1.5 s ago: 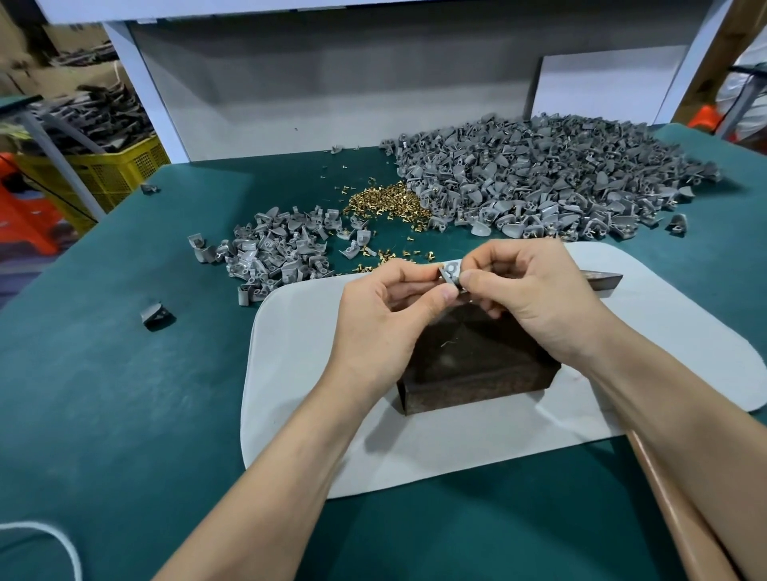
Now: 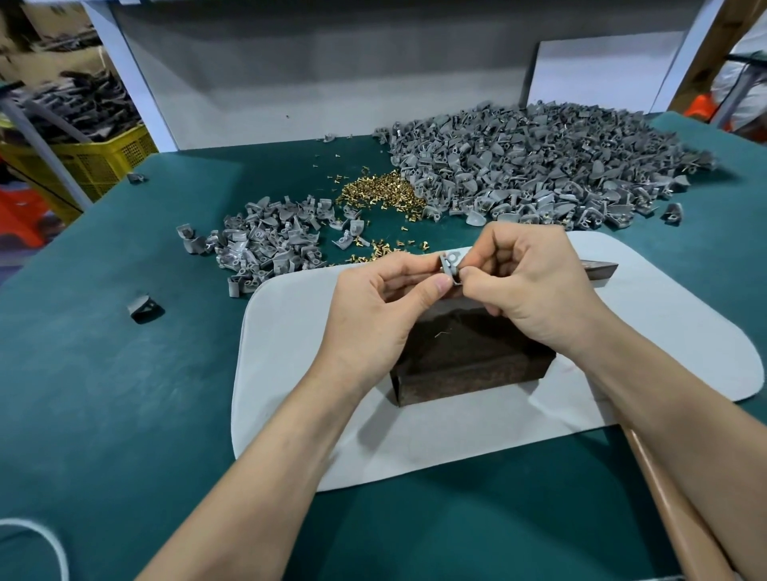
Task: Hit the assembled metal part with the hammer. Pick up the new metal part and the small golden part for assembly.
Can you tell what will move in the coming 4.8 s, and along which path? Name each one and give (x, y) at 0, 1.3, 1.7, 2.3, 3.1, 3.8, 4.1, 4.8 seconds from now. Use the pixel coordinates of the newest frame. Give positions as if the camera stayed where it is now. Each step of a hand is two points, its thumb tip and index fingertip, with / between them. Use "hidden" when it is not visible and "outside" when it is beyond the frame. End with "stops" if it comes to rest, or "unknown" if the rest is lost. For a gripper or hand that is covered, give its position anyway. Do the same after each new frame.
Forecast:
hammer with wooden handle: (632, 436) (766, 388) (715, 447) (715, 490) (671, 392) (577, 378) (565, 380) (590, 391)
small gray metal part: (451, 264) (463, 324) (463, 322) (463, 320) (463, 317) (515, 119) hidden hidden
left hand: (450, 284)/(455, 262) (453, 324)/(455, 321) (445, 324)/(447, 321) (445, 323)/(445, 321) (453, 318)/(453, 328) (497, 122)/(487, 134) (423, 244)/(424, 234) (504, 229)/(513, 234)
right hand: (451, 277)/(466, 276) (578, 226)/(584, 250) (501, 271)/(539, 293) (487, 272)/(513, 275) (550, 246)/(553, 275) (509, 268)/(534, 294) (515, 259)/(538, 269) (510, 234)/(510, 221)

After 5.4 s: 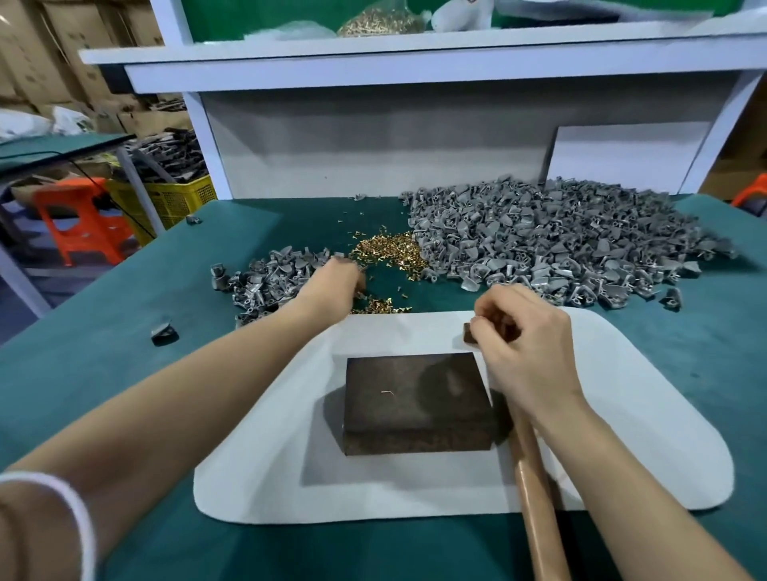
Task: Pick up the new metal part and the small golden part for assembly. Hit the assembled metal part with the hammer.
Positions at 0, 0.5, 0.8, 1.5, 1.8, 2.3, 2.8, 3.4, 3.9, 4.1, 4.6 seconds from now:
small gray metal part: hidden hidden hidden (422, 321) (423, 326) (422, 332) (423, 334) (423, 339) (424, 332) stops
tiny golden pin: hidden hidden hidden (427, 330) (431, 331) (431, 338) (431, 343) (433, 343) (435, 343) (434, 341) hidden
left hand: (340, 286)/(359, 283) (399, 303)/(401, 294) (417, 322)/(421, 318) (425, 340)/(428, 305) (426, 347)/(423, 317) (428, 353)/(416, 329) (430, 359)/(414, 333) (430, 362)/(414, 337) (433, 355)/(418, 327) stops
right hand: (479, 317)/(477, 323) (450, 331)/(451, 339) (421, 341)/(424, 348) (428, 328)/(425, 332) (432, 328)/(431, 334) (429, 330)/(432, 340) (429, 336)/(433, 344) (431, 339)/(434, 348) (450, 327)/(432, 341) (444, 328)/(430, 339) (432, 335)/(431, 338)

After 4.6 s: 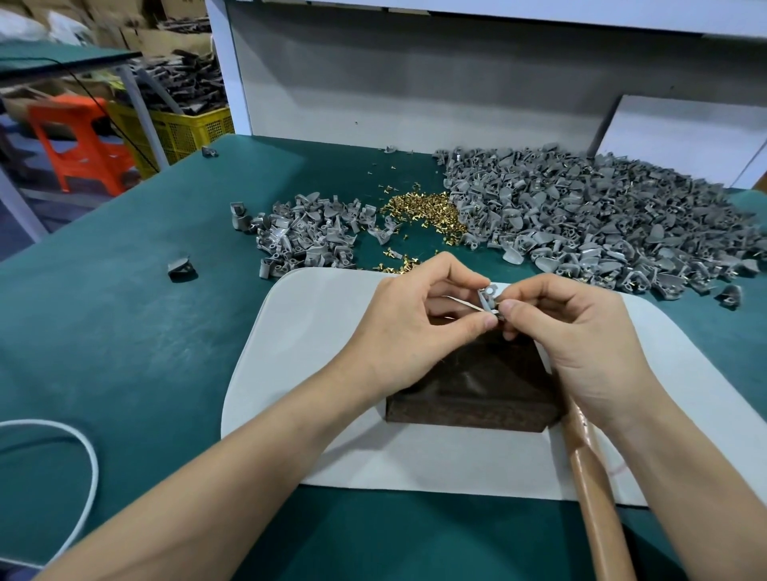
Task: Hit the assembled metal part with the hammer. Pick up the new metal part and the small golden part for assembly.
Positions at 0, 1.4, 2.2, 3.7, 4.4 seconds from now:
hammer with wooden handle: (585, 458) (685, 519) (692, 498) (616, 415) (600, 422)
small gray metal part: (489, 300) (473, 335) (472, 337) hidden hidden
left hand: (491, 323)/(484, 294) (461, 336)/(456, 335) (455, 336)/(455, 335) (427, 250)/(430, 256) (381, 231)/(387, 233)
right hand: (493, 305)/(496, 307) (518, 280)/(533, 331) (517, 261)/(529, 315) (596, 277)/(594, 297) (590, 294)/(589, 334)

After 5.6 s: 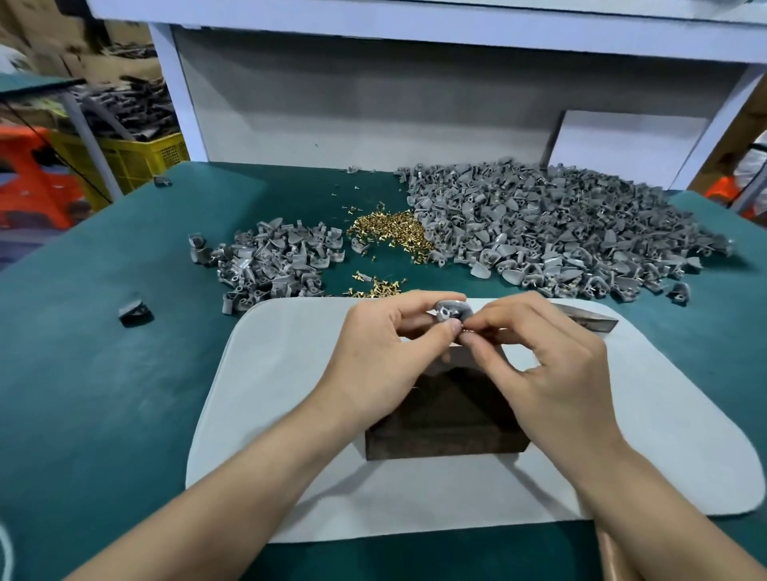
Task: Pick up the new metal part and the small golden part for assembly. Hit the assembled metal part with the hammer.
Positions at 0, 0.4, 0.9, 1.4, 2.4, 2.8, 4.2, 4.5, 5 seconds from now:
hammer with wooden handle: (593, 473) (593, 473) (593, 473) (593, 473) (593, 473) (593, 473) (593, 473) (593, 473) (596, 451)
small gray metal part: (452, 311) (455, 312) (461, 325) (470, 312) (472, 326) (475, 325) (474, 331) (475, 335) (482, 364)
tiny golden pin: (463, 331) (467, 329) (474, 327) (487, 317) hidden hidden (481, 331) (480, 342) (480, 359)
left hand: (455, 323)/(474, 303) (462, 321)/(475, 315) (475, 338)/(487, 309) (466, 322)/(481, 306) (465, 333)/(467, 328) (463, 333)/(465, 327) (466, 335)/(467, 335) (466, 343)/(470, 336) (473, 361)/(469, 354)
right hand: (465, 329)/(468, 328) (465, 332)/(468, 336) (469, 333)/(482, 330) (496, 322)/(488, 311) (487, 337)/(476, 331) (491, 334)/(479, 335) (490, 342)/(476, 343) (486, 341)/(485, 356) (549, 346)/(597, 379)

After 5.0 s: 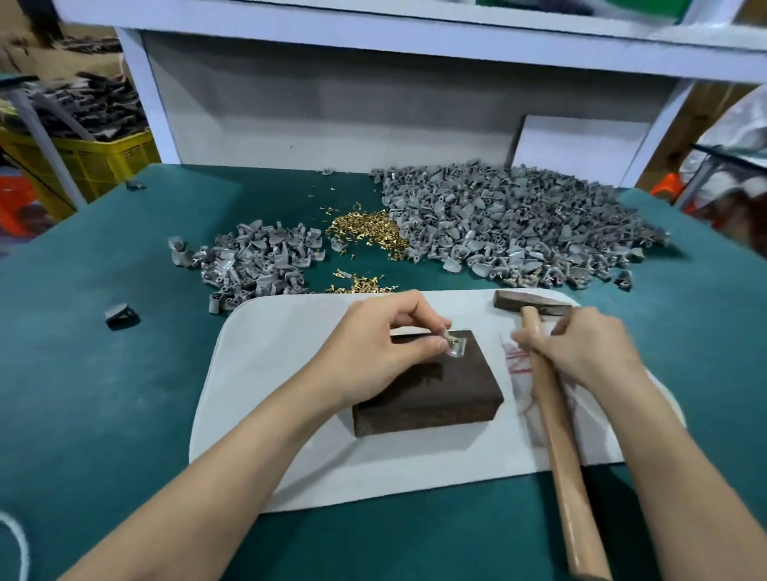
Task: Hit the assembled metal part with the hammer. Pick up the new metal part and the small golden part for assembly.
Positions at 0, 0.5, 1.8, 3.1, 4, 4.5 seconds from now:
hammer with wooden handle: (556, 419) (689, 461) (623, 525) (608, 497) (587, 534) (578, 436)
small gray metal part: (454, 345) (436, 355) (434, 356) (421, 340) (433, 350) (427, 348)
tiny golden pin: (453, 341) (435, 349) hidden hidden hidden (449, 341)
left hand: (446, 344)/(443, 337) (425, 353)/(423, 357) (418, 355)/(421, 352) (415, 340)/(411, 337) (430, 342)/(432, 336) (421, 334)/(427, 337)
right hand: (514, 330)/(556, 357) (494, 305)/(513, 340) (459, 318)/(484, 364) (476, 315)/(480, 366) (463, 317)/(476, 375) (514, 317)/(525, 331)

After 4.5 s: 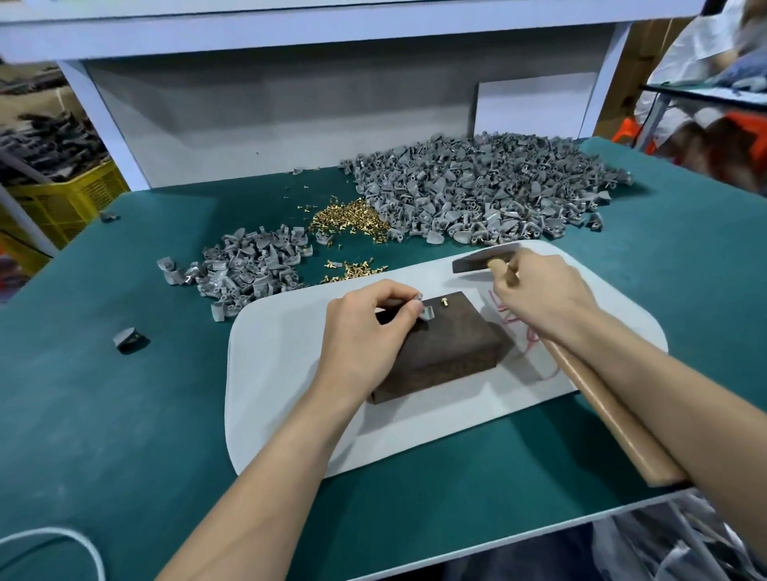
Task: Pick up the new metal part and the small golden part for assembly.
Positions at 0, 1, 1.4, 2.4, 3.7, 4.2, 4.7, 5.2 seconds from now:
hammer with wooden handle: (573, 363) (549, 390) stops
small gray metal part: (425, 313) (403, 293) (412, 294) (412, 291) (408, 280) (406, 283) (410, 281) (413, 273)
tiny golden pin: (445, 302) (427, 287) (418, 281) (412, 274) (409, 291) (410, 288) (418, 280) (421, 275)
left hand: (417, 301)/(424, 302) (397, 299)/(400, 289) (411, 291)/(408, 296) (412, 282)/(416, 282) (405, 278)/(411, 267) (403, 283)/(411, 262) (406, 282)/(418, 265) (413, 285)/(415, 260)
right hand: (499, 272)/(511, 283) (409, 281)/(425, 270) (425, 284)/(418, 269) (417, 274)/(408, 267) (413, 290)/(417, 289) (414, 287)/(415, 285) (420, 282)/(423, 279) (419, 278)/(423, 277)

